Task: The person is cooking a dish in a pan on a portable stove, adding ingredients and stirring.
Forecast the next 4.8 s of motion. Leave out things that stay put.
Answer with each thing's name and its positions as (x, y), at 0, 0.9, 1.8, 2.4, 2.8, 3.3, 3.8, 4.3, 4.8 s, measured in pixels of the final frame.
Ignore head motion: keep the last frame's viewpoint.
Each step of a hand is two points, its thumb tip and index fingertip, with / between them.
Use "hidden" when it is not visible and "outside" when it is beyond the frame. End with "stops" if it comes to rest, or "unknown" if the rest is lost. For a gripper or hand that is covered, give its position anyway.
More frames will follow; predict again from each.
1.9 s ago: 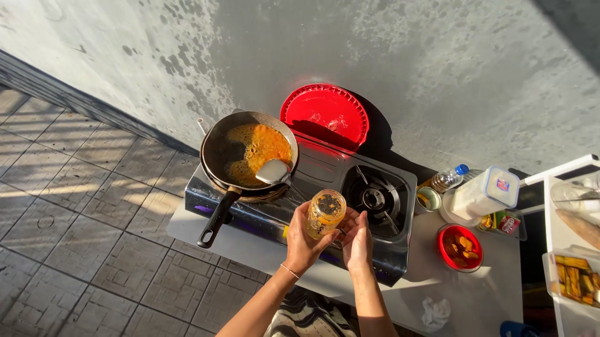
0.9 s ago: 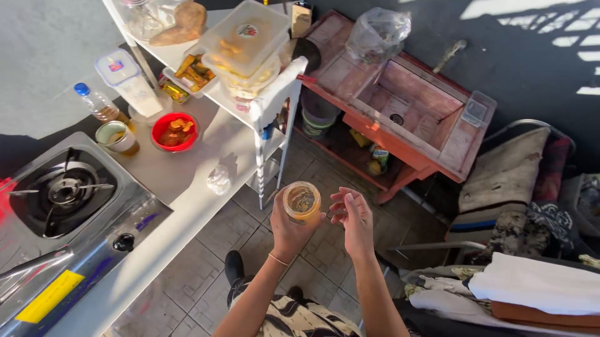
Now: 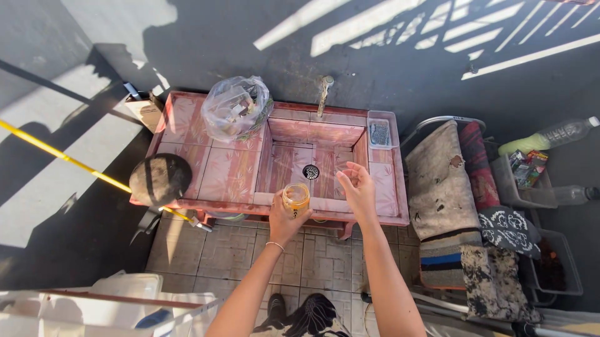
small clear jar with orange residue: (296, 198) (317, 117) (325, 124) (331, 120) (324, 111) (320, 108) (315, 116) (295, 102) (244, 145)
metal tap lever: (326, 82) (351, 56) (351, 70) (350, 73) (351, 76) (353, 80) (339, 88) (343, 94) (343, 94)
left hand: (311, 211)/(287, 189) (318, 130)/(309, 113) (326, 135)/(321, 122) (331, 118)/(336, 121) (329, 122)/(324, 111) (325, 120)/(314, 103) (322, 127)/(309, 111) (307, 114)/(292, 99) (257, 148)/(234, 139)
right hand: (339, 174)/(346, 164) (360, 76)/(353, 63) (357, 80)/(357, 77) (353, 77)/(355, 75) (355, 78)/(355, 75) (355, 78)/(358, 77) (332, 82)/(334, 84) (339, 99)/(335, 101) (244, 161)/(239, 141)

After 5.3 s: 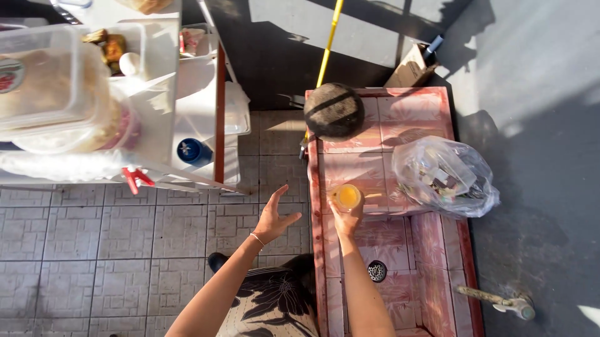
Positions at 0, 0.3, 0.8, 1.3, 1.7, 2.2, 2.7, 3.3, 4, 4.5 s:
small clear jar with orange residue: (347, 198) (333, 196) hidden hidden hidden hidden hidden hidden hidden hidden
left hand: (299, 217)/(286, 186) (243, 213)/(237, 199) (30, 201)/(31, 196) outside outside outside outside outside outside outside
right hand: (330, 199)/(356, 188) (320, 209)/(333, 211) (41, 207)/(39, 192) outside outside outside outside outside outside outside

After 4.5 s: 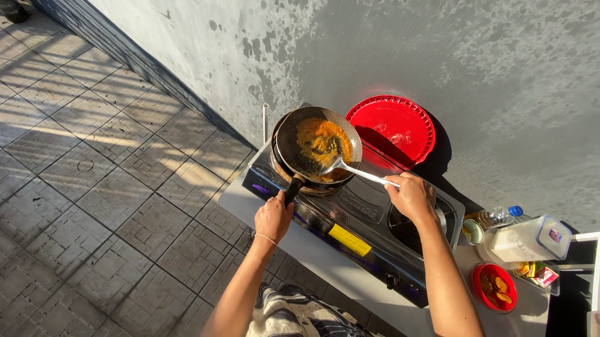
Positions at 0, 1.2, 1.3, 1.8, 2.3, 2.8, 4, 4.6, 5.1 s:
metal spatula: (354, 170) (366, 175) (364, 180) (359, 160) (357, 164) (356, 167) (348, 153) stops
right hand: (387, 185)/(388, 178) (398, 187)/(397, 185) (393, 190)/(393, 188) (379, 177)/(380, 177) (377, 183)/(378, 180) (376, 188)/(377, 184) (363, 170)/(363, 172) (364, 172)/(364, 172) (357, 171)/(360, 175)

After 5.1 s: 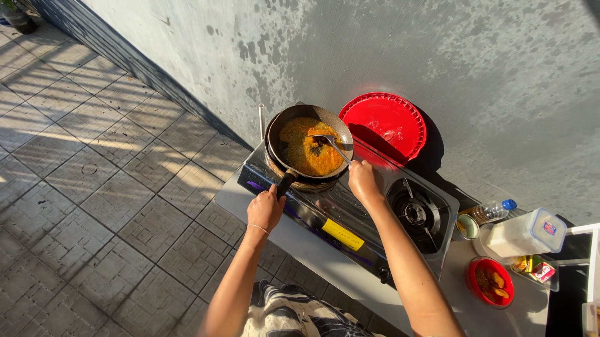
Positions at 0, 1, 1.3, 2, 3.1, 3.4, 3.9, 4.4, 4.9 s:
metal spatula: (338, 150) (343, 177) (333, 144) (345, 137) (316, 138) (339, 129) (344, 164) stops
right hand: (350, 166)/(354, 170) (359, 195)/(363, 196) (341, 161)/(344, 157) (355, 160)/(357, 156) (340, 153)/(338, 143) (358, 144)/(358, 137) (378, 176)/(376, 173) (370, 179)/(371, 173) (371, 175)/(372, 169)

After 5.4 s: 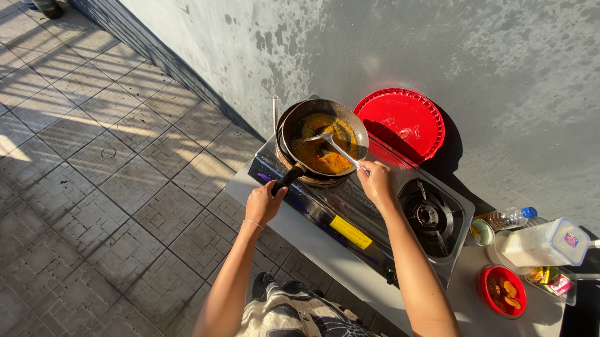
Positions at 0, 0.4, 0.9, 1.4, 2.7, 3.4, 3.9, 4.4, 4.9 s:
frying pan with black handle: (324, 139) (323, 139) (321, 140) (316, 142) (343, 157) stops
metal spatula: (339, 150) (356, 149) (358, 177) (355, 188) (383, 203) stops
clear tub of fried food and egg: hidden hidden hidden outside outside outside outside (489, 260) (554, 290)
left hand: (287, 187)/(277, 181) (286, 189)/(279, 186) (285, 189)/(275, 183) (279, 193)/(268, 184) (500, 329)/(518, 303) outside outside/(598, 328) (475, 270)/(474, 258) (508, 277)/(510, 265)
right hand: (360, 168)/(361, 162) (371, 168)/(373, 164) (376, 208)/(381, 201) (373, 219)/(379, 215) outside outside outside (512, 305)/(514, 292) (550, 322)/(574, 312)

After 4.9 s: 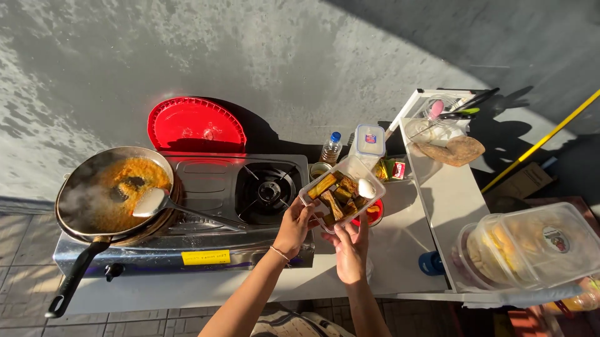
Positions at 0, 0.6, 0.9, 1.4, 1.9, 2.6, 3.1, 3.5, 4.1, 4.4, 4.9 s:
clear tub of fried food and egg: (341, 195) (441, 220) outside stops
tall clear container of white granules: (364, 154) (364, 154) (364, 154) (360, 166) (318, 212) (145, 308) (151, 318) (153, 310) (172, 317) (160, 314) (118, 290)
blue-rimmed clip lid with label: (370, 139) (370, 139) (370, 139) (367, 151) (318, 189) (133, 300) (142, 311) (138, 309) (166, 317) (158, 309) (182, 242)
left hand: (311, 205)/(314, 192) (418, 197)/(416, 197) (351, 183)/(352, 184) (287, 213)/(286, 209) (305, 239)/(273, 199) outside outside outside/(49, 334) outside/(83, 336) outside/(82, 329) outside/(9, 325)
right hand: (338, 225)/(359, 204) (436, 226)/(430, 224) (367, 183)/(390, 180) (352, 165)/(383, 154) (329, 231)/(351, 183) (126, 285)/(146, 291) (61, 320)/(115, 303) (38, 334)/(75, 313) outside outside (85, 236)/(137, 237)

